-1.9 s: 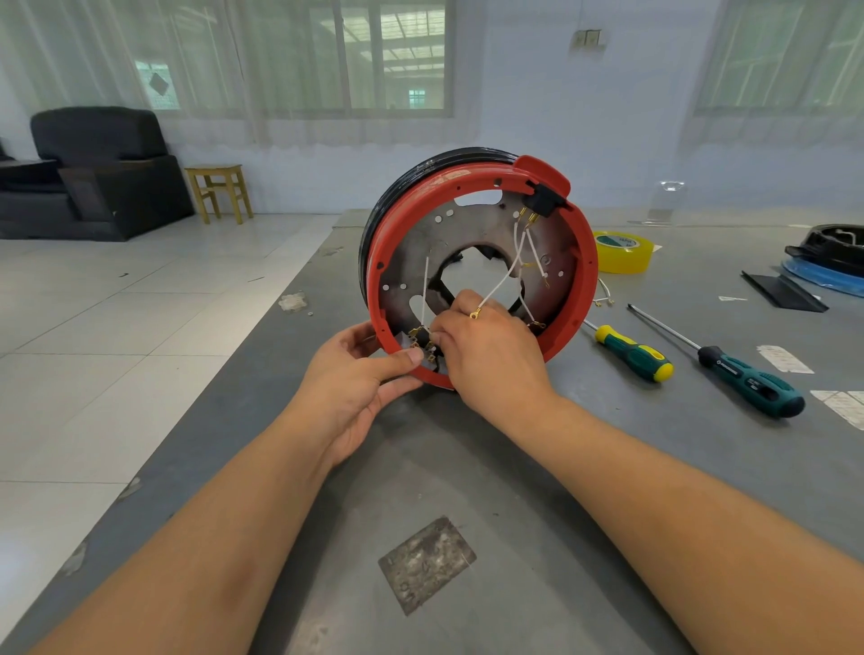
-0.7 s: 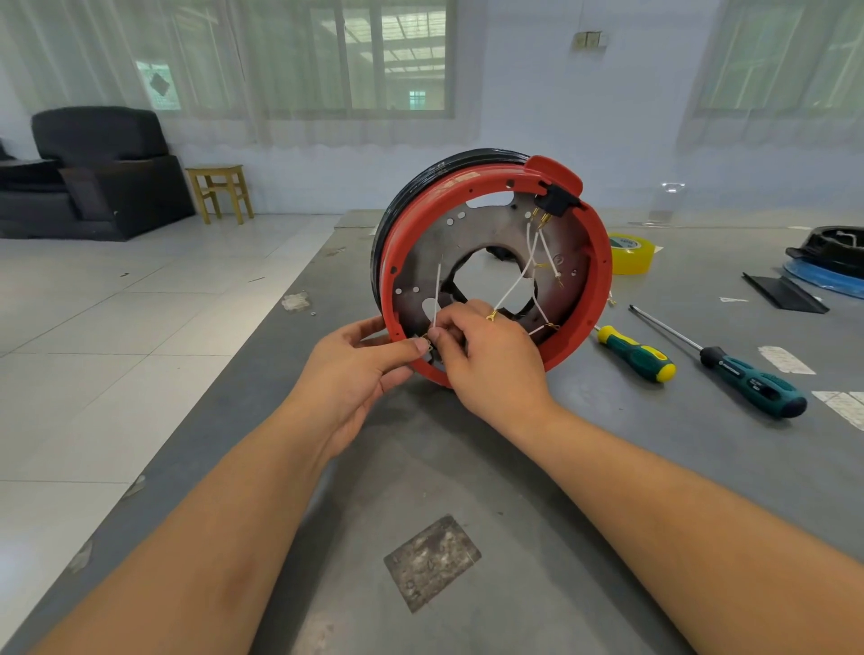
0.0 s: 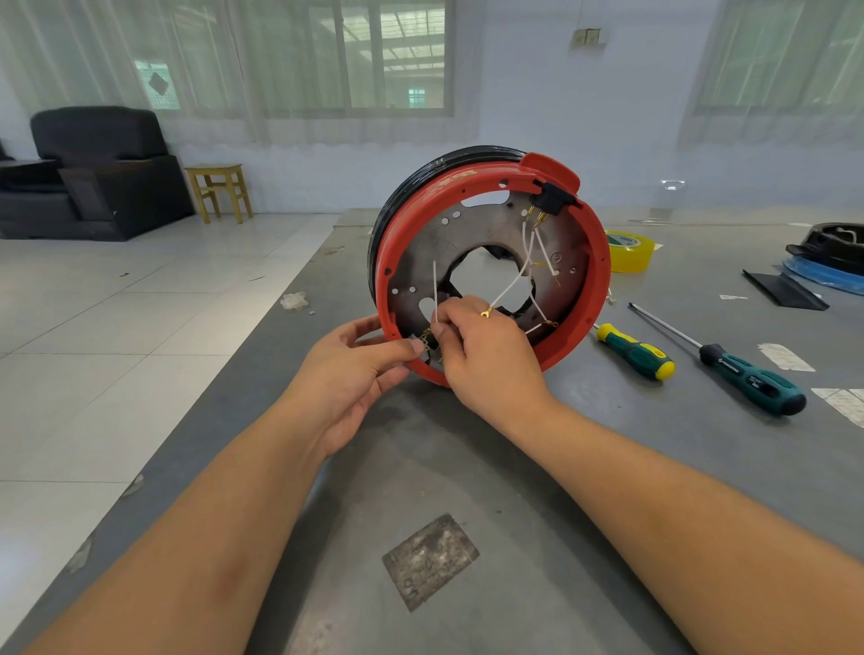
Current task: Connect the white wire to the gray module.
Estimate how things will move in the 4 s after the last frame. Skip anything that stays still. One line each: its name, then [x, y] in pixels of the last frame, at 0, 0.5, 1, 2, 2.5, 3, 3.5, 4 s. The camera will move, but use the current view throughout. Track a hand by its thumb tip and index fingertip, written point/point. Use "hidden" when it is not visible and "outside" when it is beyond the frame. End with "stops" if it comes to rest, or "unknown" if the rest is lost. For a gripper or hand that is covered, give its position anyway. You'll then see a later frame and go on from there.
red round appliance housing: [489, 265] [487, 265] [489, 265] [442, 260] stops
left hand: [422, 345]/[398, 317] [422, 347]/[400, 318] [427, 350]/[406, 320] [396, 336]/[379, 329] [395, 337]/[379, 328] [397, 335]/[377, 329] [396, 334]/[378, 329] [408, 340]/[389, 337]
right hand: [446, 327]/[441, 333] [439, 326]/[437, 324] [437, 326]/[437, 331] [444, 385]/[461, 329] [444, 385]/[455, 329] [439, 379]/[444, 330] [438, 380]/[439, 331] [418, 371]/[427, 332]

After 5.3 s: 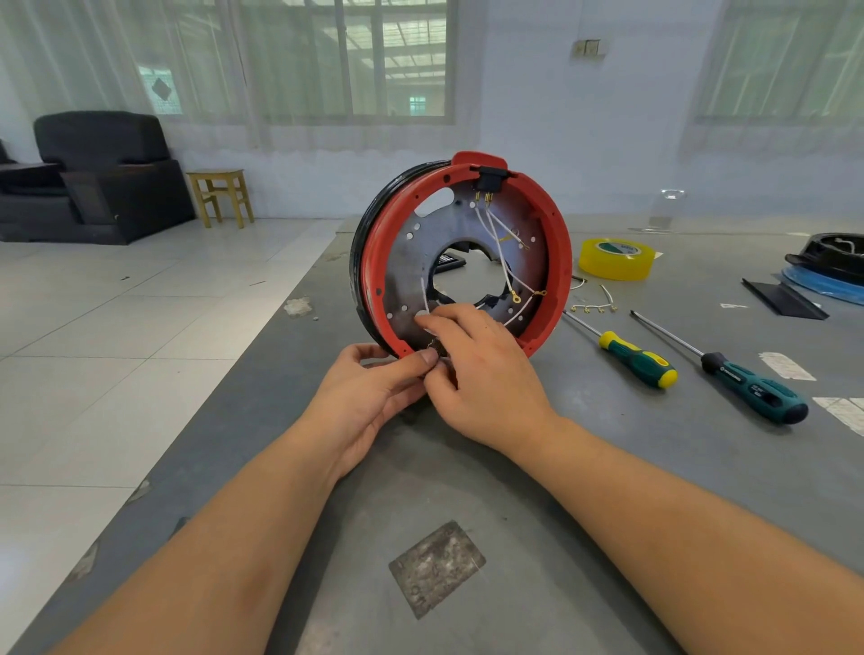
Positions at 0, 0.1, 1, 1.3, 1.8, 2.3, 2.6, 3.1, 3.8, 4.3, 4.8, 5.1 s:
red round appliance housing: [460, 262] [460, 262] [445, 303] [447, 333] [431, 346] [416, 350] [412, 342] [395, 342] stops
long white wire with terminals: hidden hidden hidden [540, 283] [540, 283] [540, 283] [540, 283] [528, 293] [512, 306] [528, 352] [541, 368] [539, 352]
short white wire with terminals: hidden hidden hidden [533, 279] [533, 279] [533, 279] [533, 279] [522, 292] [508, 308] [521, 351] [523, 359] [523, 359]
left hand: [433, 355]/[398, 341] [433, 351]/[398, 340] [405, 319]/[375, 351] [403, 336]/[351, 367] [406, 343]/[415, 352] [437, 368]/[427, 359] [446, 368]/[433, 363] [435, 354]/[422, 352] [435, 352]/[422, 348] [429, 373]/[415, 360] [422, 386]/[411, 353] [423, 392]/[414, 355]
right hand: [443, 366]/[427, 319] [445, 353]/[429, 316] [432, 382]/[439, 336] [432, 380]/[445, 356] [423, 389]/[435, 365] [498, 339]/[491, 318] [532, 354]/[517, 346] [508, 299]/[523, 289] [493, 338]/[502, 326] [513, 399]/[506, 362] [563, 384]/[566, 388] [572, 368]/[576, 376]

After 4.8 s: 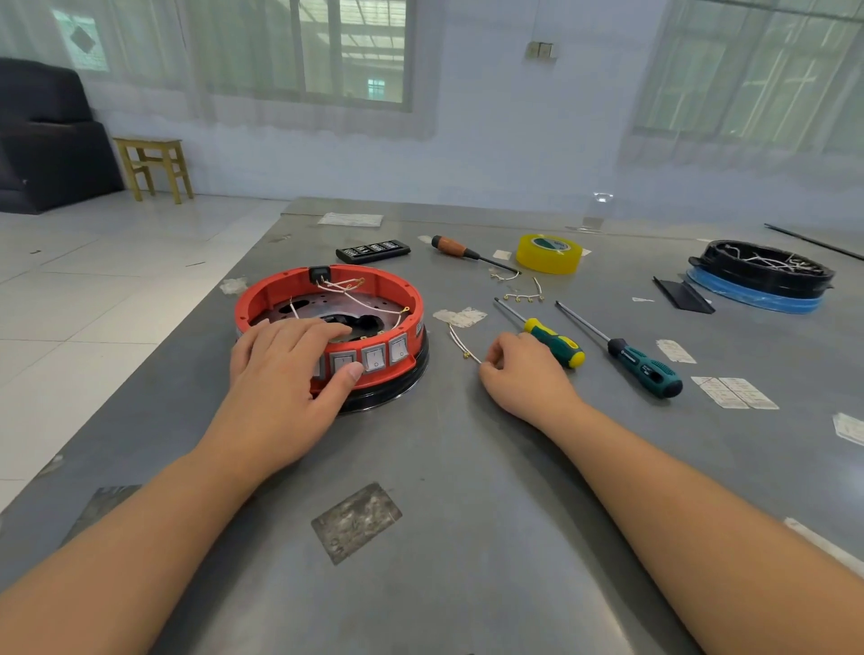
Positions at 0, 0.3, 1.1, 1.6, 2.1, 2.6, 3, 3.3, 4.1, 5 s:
red round appliance housing: [332, 330] [332, 330] [332, 330] [332, 330] [339, 335] [339, 332] [340, 275] [341, 263] [356, 260] [362, 262]
long white wire with terminals: [467, 348] [466, 334] [338, 311] [334, 315] [404, 278] [377, 261] [354, 285] [356, 286] [342, 235] [389, 232]
left hand: [351, 362]/[344, 332] [352, 367]/[347, 333] [363, 332]/[366, 351] [356, 334]/[363, 345] [270, 314]/[230, 312] [265, 315]/[275, 338] [280, 310]/[228, 262] [285, 328]/[231, 261] [310, 336]/[236, 269] [314, 339]/[242, 269]
right hand: [487, 364]/[490, 368] [496, 350]/[500, 357] [390, 359]/[371, 356] [379, 370]/[361, 379] [396, 351]/[396, 348] [401, 307]/[399, 317] [404, 317]/[403, 319] [406, 320]/[404, 324] [360, 304]/[364, 306] [367, 288]/[369, 296]

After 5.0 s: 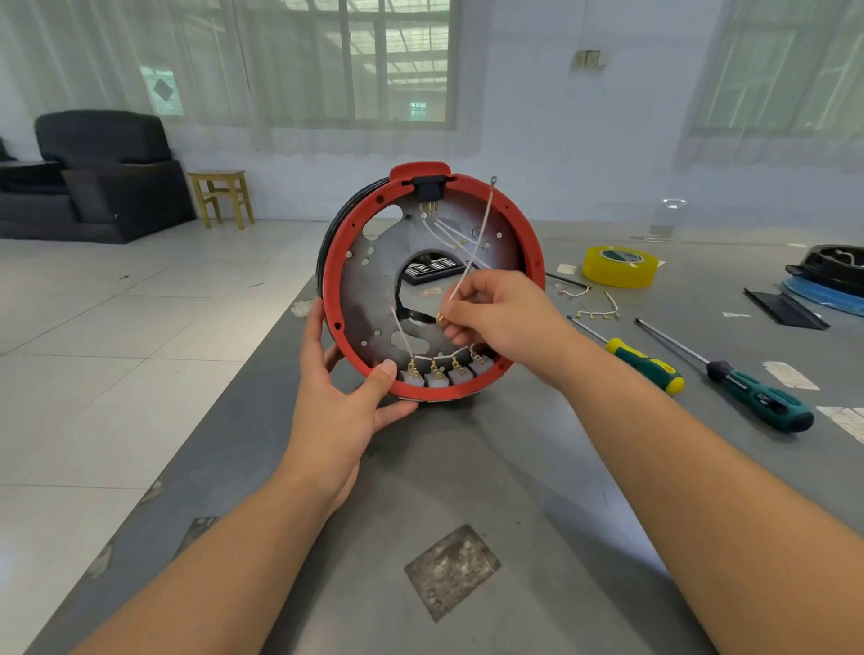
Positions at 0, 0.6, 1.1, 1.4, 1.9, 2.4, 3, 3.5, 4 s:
long white wire with terminals: [474, 253] [433, 283] [438, 283] [438, 294] [441, 301] [441, 303] [432, 309] [428, 309] [399, 307]
right hand: [447, 311]/[449, 319] [408, 333]/[415, 344] [409, 331]/[416, 339] [421, 338]/[427, 348] [420, 346]/[432, 363] [421, 345]/[430, 362] [419, 351]/[427, 364] [416, 358]/[420, 367] [451, 401]/[453, 365]

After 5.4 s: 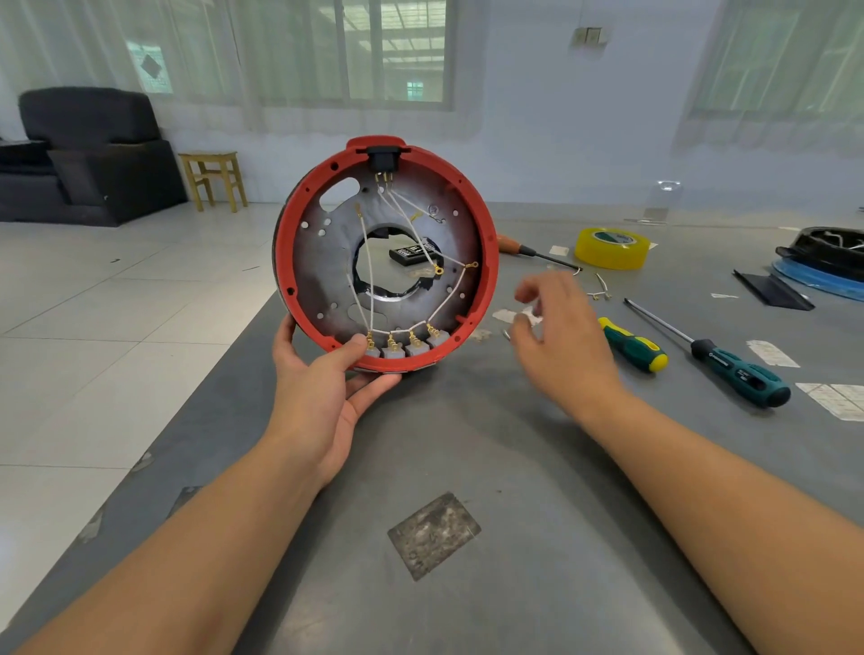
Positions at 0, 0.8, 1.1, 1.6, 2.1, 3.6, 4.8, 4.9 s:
red round appliance housing: [386, 255] [387, 255] [389, 255] [384, 254] [388, 253] [406, 254] stops
short white wire with terminals: [508, 335] [507, 345] [500, 355] [475, 371] [458, 331] [412, 311] [402, 313] [401, 314]
right hand: [524, 321]/[518, 301] [535, 354]/[519, 356] [530, 360]/[528, 369] [505, 363]/[491, 363] [453, 355]/[461, 349] [405, 332]/[403, 302] [402, 335]/[408, 341] [401, 336]/[408, 344]

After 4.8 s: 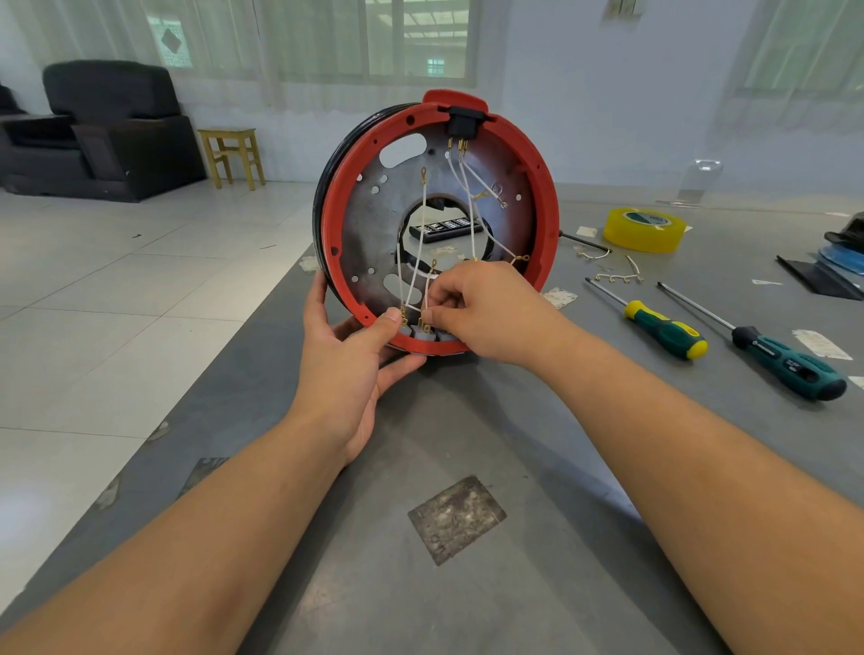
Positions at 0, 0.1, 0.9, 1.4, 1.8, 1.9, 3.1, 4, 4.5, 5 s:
red round appliance housing: [436, 226] [437, 225] [438, 225] [441, 229] [431, 233] [427, 233] [435, 321] [414, 309] stops
left hand: [398, 316]/[340, 266] [398, 317]/[340, 265] [398, 315]/[338, 265] [399, 306]/[338, 263] [401, 308]/[387, 296] [409, 313]/[386, 293] [398, 316]/[396, 276] [584, 289]/[619, 272] [585, 327]/[577, 314] [587, 327]/[580, 313]
right hand: [425, 311]/[431, 318] [424, 312]/[432, 320] [430, 310]/[432, 316] [466, 352]/[473, 316] [445, 349]/[457, 320] [437, 353]/[448, 323] [456, 364]/[445, 338] [615, 288]/[597, 276] [621, 236]/[614, 242] [588, 251]/[593, 252]

